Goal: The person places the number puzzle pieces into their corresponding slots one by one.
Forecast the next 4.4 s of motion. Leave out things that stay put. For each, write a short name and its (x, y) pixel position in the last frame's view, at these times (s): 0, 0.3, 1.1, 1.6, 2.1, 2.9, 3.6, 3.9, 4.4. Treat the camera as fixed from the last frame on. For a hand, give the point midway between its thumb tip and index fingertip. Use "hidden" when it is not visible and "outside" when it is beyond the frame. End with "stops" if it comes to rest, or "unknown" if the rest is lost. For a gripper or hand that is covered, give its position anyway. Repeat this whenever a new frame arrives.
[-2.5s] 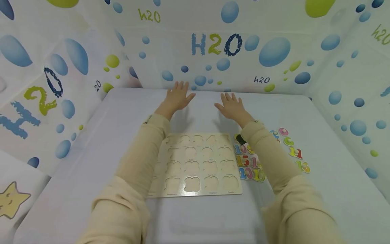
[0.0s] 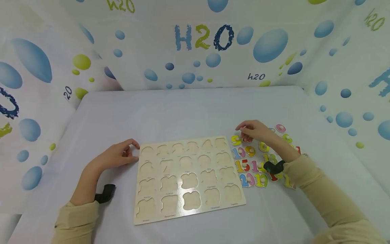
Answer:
pink number 0 piece: (280, 128) (280, 128) (280, 128) (280, 128) (280, 128) (278, 123) (164, 138) (150, 147) (145, 151)
right hand: (235, 130) (232, 134) (231, 138) (237, 132) (279, 122) (272, 121) (159, 137) (144, 147) (140, 150)

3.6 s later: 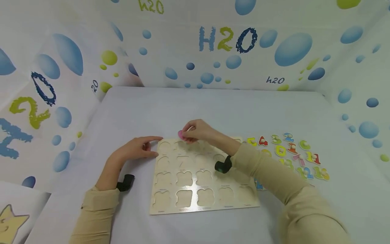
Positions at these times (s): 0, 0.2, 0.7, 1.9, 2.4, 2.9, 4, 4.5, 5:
pink number 0 piece: (182, 135) (168, 143) (163, 146) stops
green number 6 piece: (305, 145) (305, 145) (305, 145) (305, 145) (304, 145) (290, 127) (161, 163) stops
right hand: (179, 134) (164, 142) (159, 145) (243, 120) (298, 141) (277, 125) (156, 161) (156, 161) (161, 157)

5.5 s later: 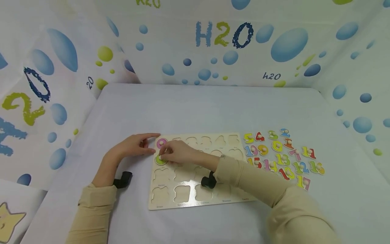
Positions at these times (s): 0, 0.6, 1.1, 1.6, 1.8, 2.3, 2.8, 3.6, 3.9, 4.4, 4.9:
yellow and red number 11 piece: (309, 152) (309, 152) (309, 152) (306, 153) (305, 152) (229, 139) (160, 176) stops
right hand: (156, 157) (162, 153) (291, 137) (299, 152) (298, 151) (224, 140) (156, 175) (157, 176) (166, 171) (294, 145) (311, 166)

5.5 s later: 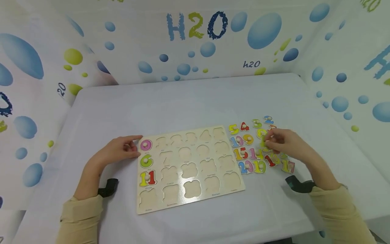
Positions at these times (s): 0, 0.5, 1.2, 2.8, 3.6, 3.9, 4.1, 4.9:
green and orange number 16 piece: (268, 144) (169, 176) (146, 200) (146, 204) stops
blue number 2 piece: (268, 120) (268, 120) (268, 120) hidden (161, 148) stops
right hand: (259, 144) (166, 178) (143, 200) unknown

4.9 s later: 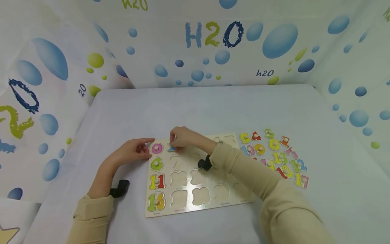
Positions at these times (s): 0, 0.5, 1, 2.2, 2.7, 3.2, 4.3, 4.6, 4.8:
blue number 2 piece: (171, 148) (171, 148) (171, 147) (188, 145) stops
orange number 1 piece: (285, 141) (285, 141) (285, 141) (285, 141) (286, 141) (275, 127) (173, 148) stops
right hand: (166, 145) (165, 145) (166, 144) (206, 133) (279, 138) (268, 125) (167, 146) (168, 144) (203, 140)

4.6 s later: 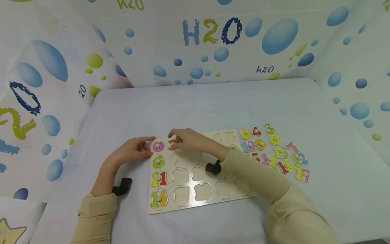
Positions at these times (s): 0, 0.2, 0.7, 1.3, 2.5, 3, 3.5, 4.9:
pink number 7 piece: (292, 147) (292, 147) (292, 147) (276, 129) (177, 157) stops
green and blue number 12 piece: (300, 159) (300, 159) (300, 159) (300, 159) (300, 159) (300, 159) (300, 159) (177, 176)
right hand: (168, 142) (203, 138) (285, 147) (270, 128) (172, 156) (177, 153) (288, 152) (173, 175)

